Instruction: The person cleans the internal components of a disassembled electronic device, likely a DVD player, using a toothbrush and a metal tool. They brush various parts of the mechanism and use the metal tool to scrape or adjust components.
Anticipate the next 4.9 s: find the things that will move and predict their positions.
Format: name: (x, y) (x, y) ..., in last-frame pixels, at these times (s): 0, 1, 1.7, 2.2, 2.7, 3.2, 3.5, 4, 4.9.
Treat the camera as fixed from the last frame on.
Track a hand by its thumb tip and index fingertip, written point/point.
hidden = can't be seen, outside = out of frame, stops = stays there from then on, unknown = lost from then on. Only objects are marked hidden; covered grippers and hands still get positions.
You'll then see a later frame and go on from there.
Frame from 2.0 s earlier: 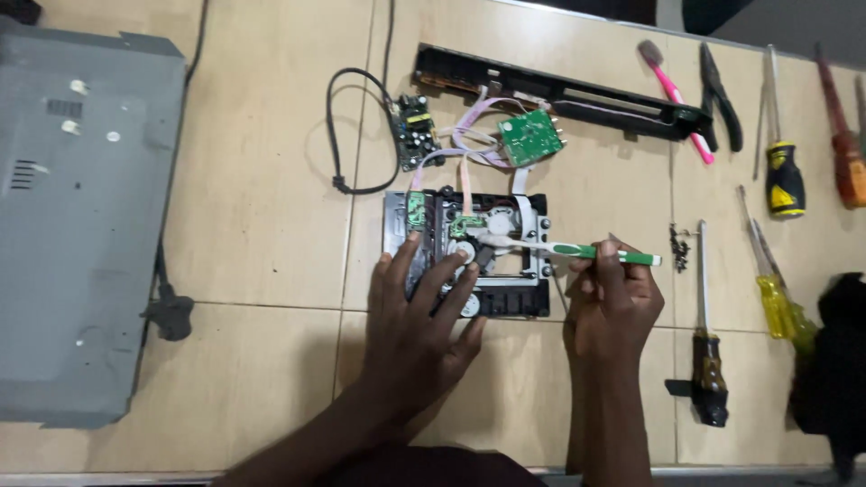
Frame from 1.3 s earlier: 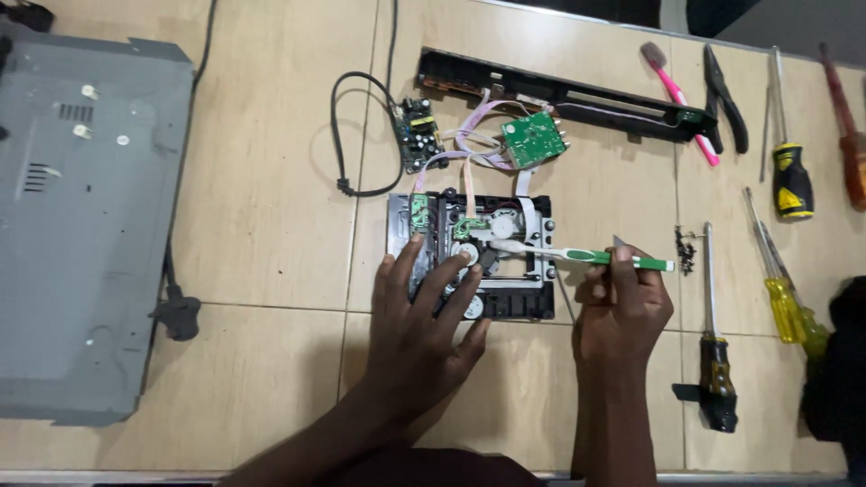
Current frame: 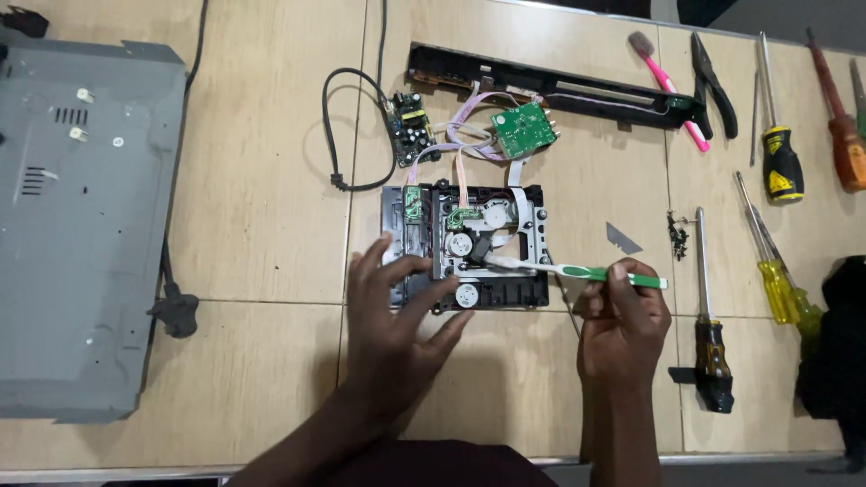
green and white toothbrush: (574, 271) (563, 269) (539, 275) (547, 282) (558, 273) (589, 269) (585, 271) (572, 293) (528, 312)
left hand: (468, 313)/(452, 285) (455, 302)/(432, 271) (469, 310)/(414, 238) (467, 308)/(407, 235) (462, 309)/(428, 251) (454, 304)/(435, 299) (450, 304)/(436, 302) (483, 332)/(456, 294) (503, 307)/(495, 266)
right hand: (617, 268)/(613, 273) (598, 269)/(602, 268) (574, 276)/(577, 282) (583, 282)/(583, 285) (597, 272)/(597, 275) (627, 265)/(631, 265) (617, 265)/(627, 276) (609, 316)/(617, 320) (541, 349)/(545, 317)

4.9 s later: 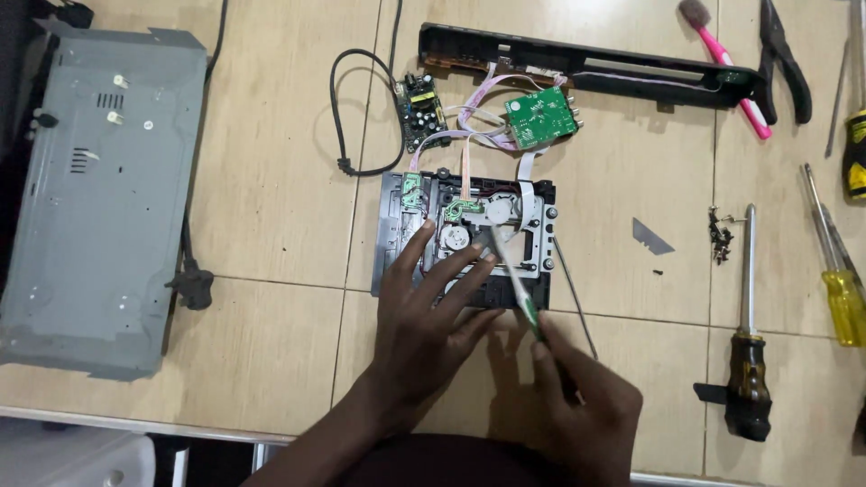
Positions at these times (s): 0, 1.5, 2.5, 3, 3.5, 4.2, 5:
green and white toothbrush: (529, 311) (499, 312) (644, 298) (611, 272) stops
thin metal rod tool: (575, 298) (575, 298) (575, 298) (575, 298) (575, 304) (580, 307) (544, 287)
right hand: (540, 352)/(547, 319) (489, 358)/(501, 306) (641, 339)/(660, 305) (572, 321)/(593, 303) (590, 324)/(589, 318) (580, 317)/(585, 317) (546, 261)/(527, 234)

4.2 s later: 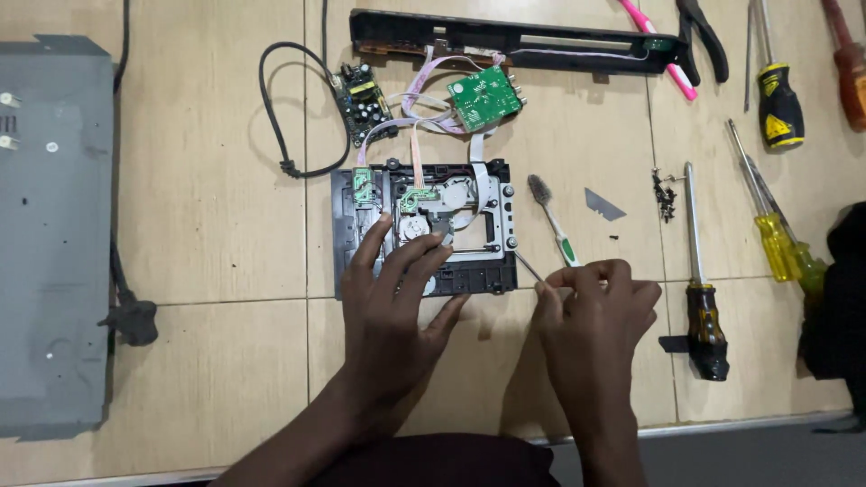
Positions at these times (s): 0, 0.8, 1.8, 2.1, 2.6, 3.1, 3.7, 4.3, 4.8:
thin metal rod tool: (545, 283) (508, 267) (542, 220) (534, 220) (533, 222) (533, 224) (545, 220) (537, 224) (537, 227)
left hand: (463, 290)/(447, 252) (464, 288)/(451, 242) (449, 293)/(451, 235) (440, 294)/(454, 235) (441, 303)/(454, 235) (444, 308)/(456, 236) (451, 300)/(458, 238) stops
right hand: (547, 292)/(551, 292) (507, 241)/(485, 217) (502, 213)/(487, 215) (497, 213)/(482, 212) (497, 214)/(479, 221) (498, 217)/(482, 219) (509, 213)/(492, 221) (501, 211)/(485, 212) (506, 214)/(488, 218)

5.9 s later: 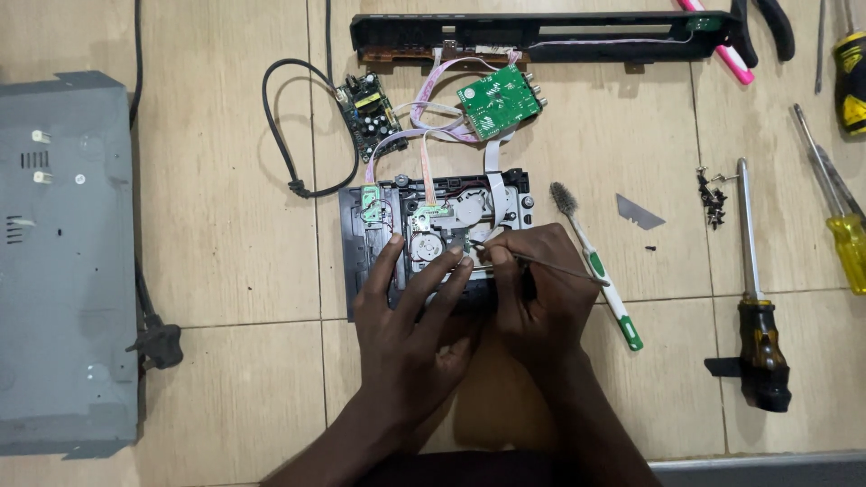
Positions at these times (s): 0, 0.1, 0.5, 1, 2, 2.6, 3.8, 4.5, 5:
thin metal rod tool: (540, 262) (541, 263) (544, 266) (534, 275) (531, 293) (535, 291) (529, 296) stops
left hand: (451, 325)/(468, 265) (447, 328)/(468, 265) (446, 333)/(467, 266) (447, 309)/(467, 265) (447, 311)/(465, 267) (453, 314)/(468, 267) (442, 322)/(466, 268) (433, 325)/(463, 267) (445, 314)/(466, 270)
right hand: (505, 245)/(488, 249) (505, 245)/(490, 252) (508, 249)/(493, 248) (500, 252)/(487, 248) (500, 269)/(483, 267) (504, 265)/(489, 265) (499, 270)/(484, 271) stops

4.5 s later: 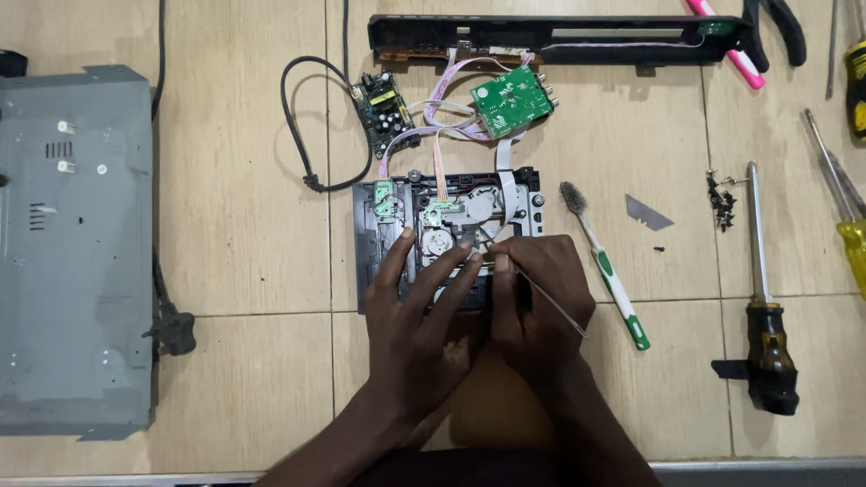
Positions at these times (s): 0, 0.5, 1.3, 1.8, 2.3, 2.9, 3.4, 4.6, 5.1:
thin metal rod tool: (533, 284) (534, 287) (536, 295) (540, 298) (574, 315) (568, 287) (564, 269) (553, 281) (549, 284)
left hand: (441, 319)/(473, 261) (454, 308)/(476, 264) (476, 305)/(481, 264) (457, 321)/(478, 264) (485, 309)/(478, 267) stops
right hand: (508, 258)/(491, 256) (508, 259)/(491, 260) (510, 263)/(496, 259) (510, 268)/(495, 273) (553, 282)/(523, 262) (559, 295)/(541, 303) (543, 254)/(519, 250) (536, 264)/(514, 260) (529, 264)/(509, 255)

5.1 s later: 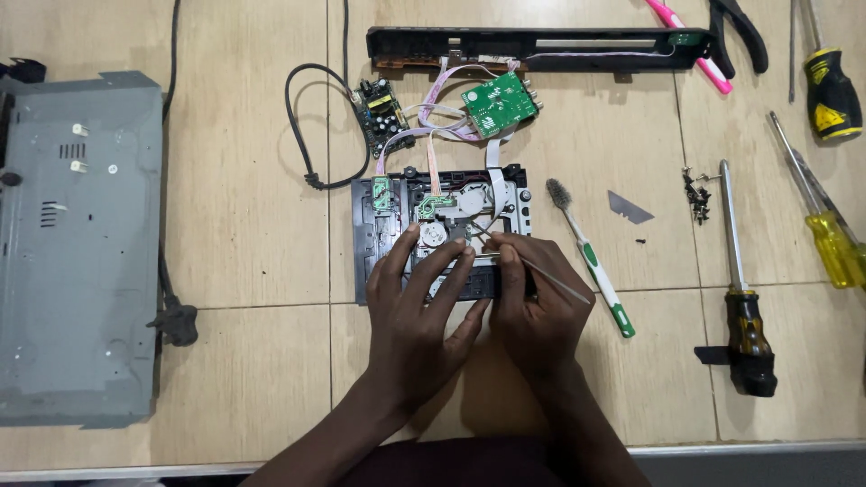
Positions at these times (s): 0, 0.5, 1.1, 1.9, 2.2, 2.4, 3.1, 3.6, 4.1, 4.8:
green and white toothbrush: (590, 256) (590, 256) (590, 256) (590, 256) (590, 256) (590, 256) (590, 256) (590, 256) (589, 258) (519, 301)
thin metal rod tool: (533, 266) (534, 267) (544, 263) (547, 266) (549, 266) (550, 266) (550, 267) (640, 267) (617, 269) (617, 269)
right hand: (515, 248)/(496, 240) (516, 250)/(497, 247) (520, 251)/(501, 249) (521, 253)/(501, 250) (524, 250)/(502, 250) (525, 251)/(503, 252) (525, 251)/(504, 258) (616, 277)/(636, 286) (598, 293)/(612, 283) (541, 344)/(532, 300)

